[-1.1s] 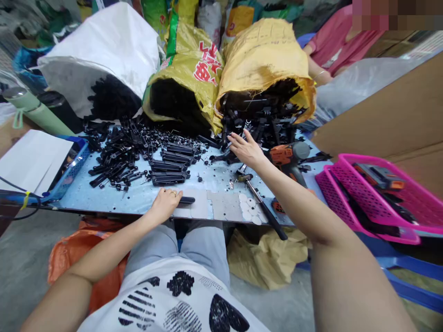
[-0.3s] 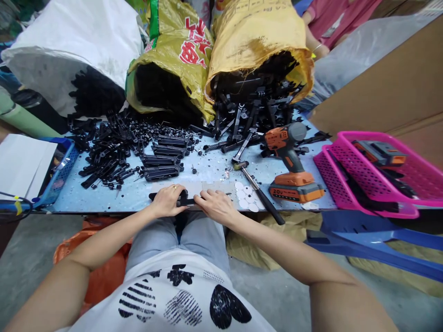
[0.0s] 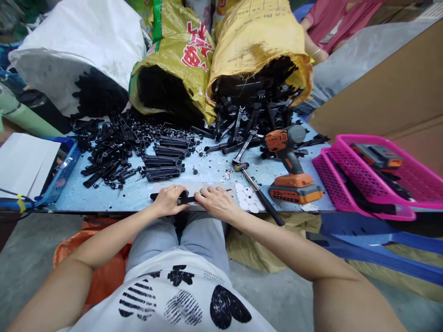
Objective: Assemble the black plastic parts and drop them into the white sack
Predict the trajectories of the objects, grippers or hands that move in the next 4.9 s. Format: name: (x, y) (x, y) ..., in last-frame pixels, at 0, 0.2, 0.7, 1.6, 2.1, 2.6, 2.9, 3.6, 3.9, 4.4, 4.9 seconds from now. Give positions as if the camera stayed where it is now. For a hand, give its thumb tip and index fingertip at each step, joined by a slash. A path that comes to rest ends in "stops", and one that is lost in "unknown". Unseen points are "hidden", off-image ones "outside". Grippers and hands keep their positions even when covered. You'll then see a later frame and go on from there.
orange and black cordless drill: (291, 161) (291, 161) (291, 161) (291, 161) (291, 161) (291, 161) (291, 161) (291, 161) (291, 161) (289, 162) (245, 134)
black plastic hinged bar: (172, 197) (173, 194) (172, 195) (172, 195) (171, 196) (169, 196) (181, 201) (189, 261) (163, 186) hidden hidden
black plastic link arm: (208, 196) (195, 194) (169, 204) (169, 204) (169, 204) (169, 204) (174, 211) hidden hidden hidden hidden
left hand: (189, 203)/(186, 193) (190, 203)/(188, 190) (142, 178)/(143, 176) (152, 196)/(157, 191) (167, 206)/(165, 210) (174, 203)/(173, 202) (182, 200)/(172, 199) (169, 274)/(193, 232) (179, 192)/(173, 173) (188, 154)/(176, 146) (192, 157)/(183, 145)
right hand: (198, 199)/(199, 196) (198, 200)/(201, 195) (195, 169)/(193, 167) (188, 193)/(189, 194) (159, 206)/(153, 192) (172, 206)/(169, 189) (199, 209)/(213, 203) (193, 217)/(181, 198) (251, 171)/(267, 161) (263, 152)/(269, 155) (224, 143)/(226, 139)

